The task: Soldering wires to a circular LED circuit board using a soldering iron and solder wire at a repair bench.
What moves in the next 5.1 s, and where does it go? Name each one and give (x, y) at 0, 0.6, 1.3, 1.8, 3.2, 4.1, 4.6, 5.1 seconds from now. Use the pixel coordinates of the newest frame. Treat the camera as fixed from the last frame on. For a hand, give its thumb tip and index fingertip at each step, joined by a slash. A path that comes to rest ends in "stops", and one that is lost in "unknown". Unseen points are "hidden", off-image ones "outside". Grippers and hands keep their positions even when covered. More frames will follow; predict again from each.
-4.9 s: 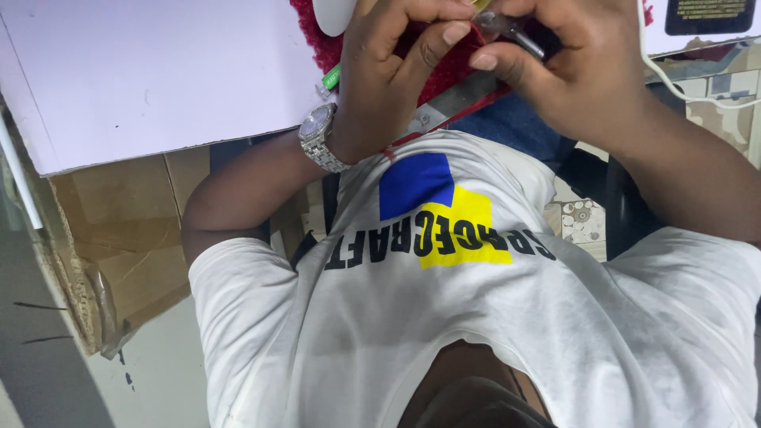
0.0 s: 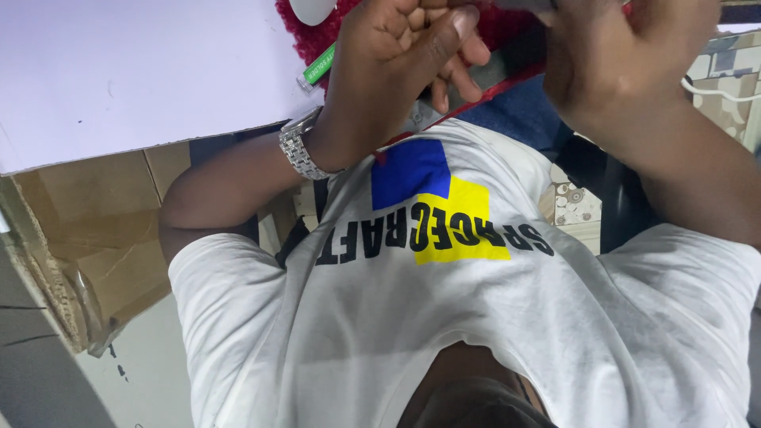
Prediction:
flat grey knife blade: (523, 4) (485, 14) (480, 28) (475, 37) (477, 43) (488, 51) (487, 45) hidden
left hand: (465, 17)/(476, 30) (464, 23)/(480, 29) (459, 27)/(480, 19) (463, 37)/(483, 26) (477, 60)/(490, 35) (463, 46)/(488, 36) (466, 43)/(487, 49) (477, 26)/(484, 40)
right hand: (582, 10)/(590, 26) (519, 26)/(525, 34) (515, 29)/(518, 39) (513, 35)/(512, 43) (517, 38)/(516, 43) (525, 54)/(521, 51) (522, 48)/(519, 48) outside/(586, 9)

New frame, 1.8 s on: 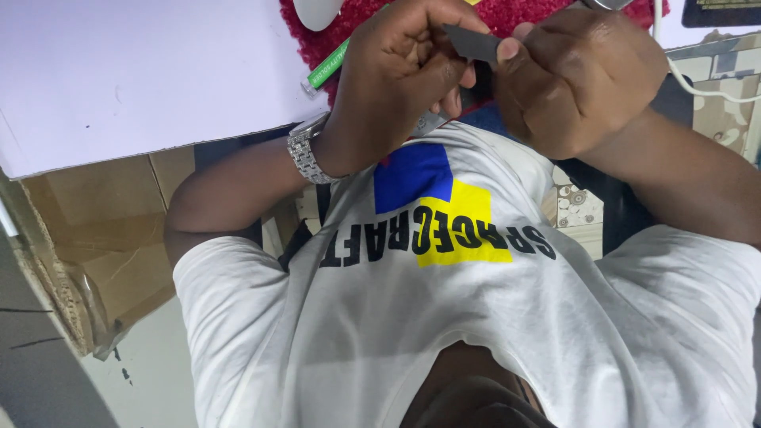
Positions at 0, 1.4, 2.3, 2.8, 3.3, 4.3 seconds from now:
thin red wire: hidden hidden hidden hidden (493, 23) (507, 65)
flat grey knife blade: (473, 44) (475, 50) (487, 57) (486, 52) hidden hidden
left hand: (462, 45)/(481, 34) (476, 67)/(488, 43) (461, 54)/(486, 44) (464, 51)/(485, 57) (475, 34)/(482, 48) (495, 68)/(491, 85)
right hand: (511, 42)/(510, 50) (515, 45)/(514, 50) (523, 60)/(519, 58) (520, 55)/(517, 54) outside/(583, 16) (520, 50)/(516, 46)

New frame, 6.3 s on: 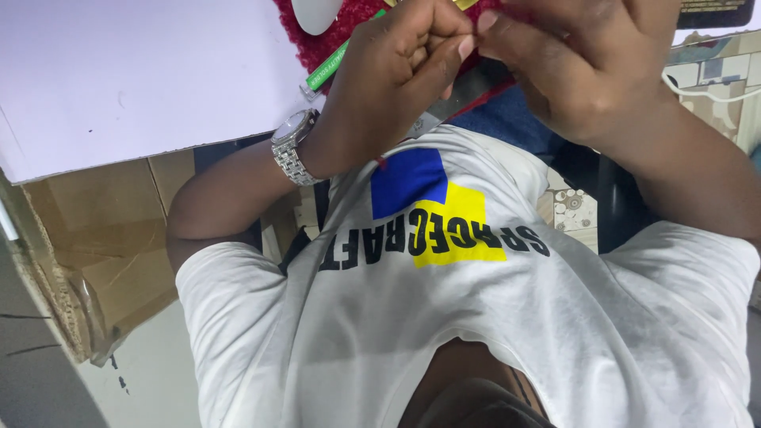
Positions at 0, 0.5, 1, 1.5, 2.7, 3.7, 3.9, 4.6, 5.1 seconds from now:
thin red wire: (476, 36) (500, 20) (482, 11) (461, 2) (477, 43) (481, 45) (482, 39) (482, 45) hidden
left hand: (468, 42)/(464, 52) (474, 35)/outside (428, 5)/(463, 0) (445, 18)/(461, 11) (459, 56)/(482, 39) (466, 62)/(481, 51) (460, 51)/(478, 40) (464, 59)/(485, 51) (449, 29)/(461, 9)
right hand: (495, 26)/(493, 16) (528, 25)/(549, 39) unknown

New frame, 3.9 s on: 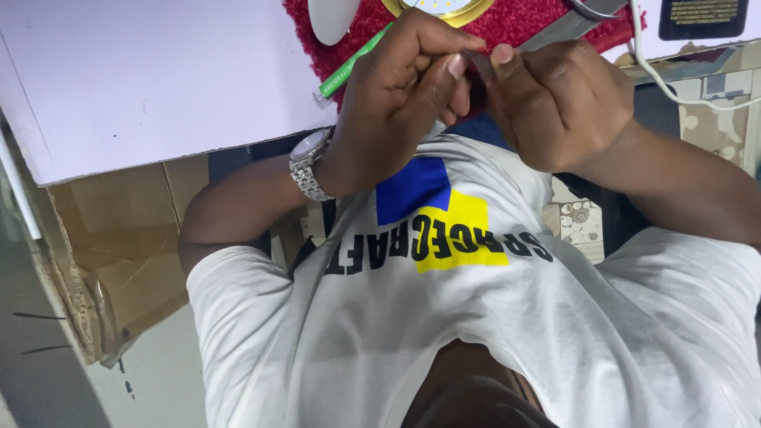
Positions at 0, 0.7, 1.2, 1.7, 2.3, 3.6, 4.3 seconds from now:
thin red wire: (479, 51) (479, 56) hidden hidden (481, 46) (481, 49) (477, 30)
left hand: (459, 62)/(476, 52) (462, 69)/(482, 62) (448, 42)/(460, 24) (455, 54)/(466, 45) (461, 60)/(476, 44) (465, 60)/(473, 51) (456, 41)/(472, 37)
right hand: (493, 53)/(503, 52) (478, 56)/(494, 57) (523, 20)/(531, 4) (512, 57)/(502, 27) (504, 61)/(499, 40) (502, 59)/(500, 49) unknown

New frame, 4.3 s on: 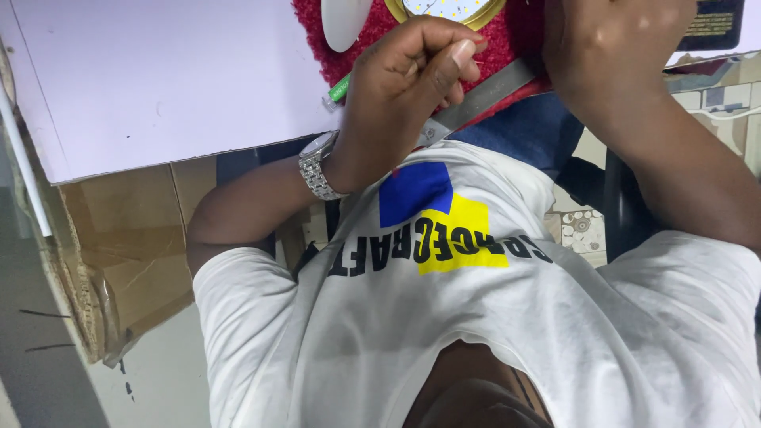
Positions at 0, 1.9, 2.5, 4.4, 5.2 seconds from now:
left hand: (461, 52)/(477, 48) (460, 44)/(474, 32) (478, 53)/(492, 45) (476, 51)/(479, 63) (476, 61)/(488, 68)

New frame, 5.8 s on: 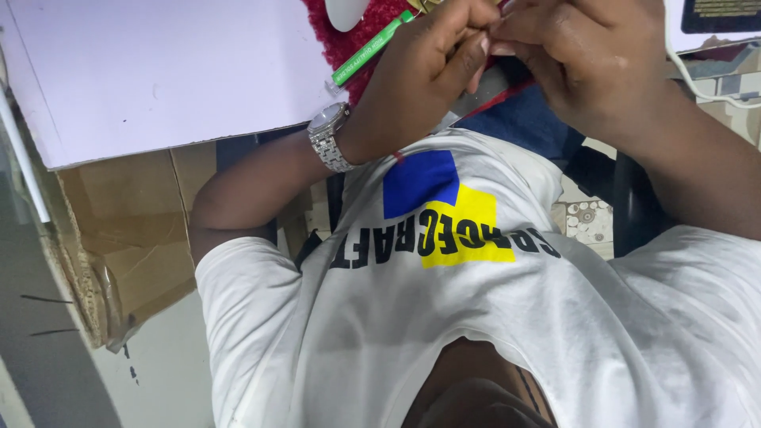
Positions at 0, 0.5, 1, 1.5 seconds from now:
thin red wire: (493, 29) (505, 29) (491, 10) (502, 15)
left hand: (492, 39)/(501, 41) (486, 30)/(493, 40) (474, 22)/(476, 32) (479, 26)/(483, 27)
right hand: (497, 28)/(503, 19) (521, 20)/(543, 18) unknown

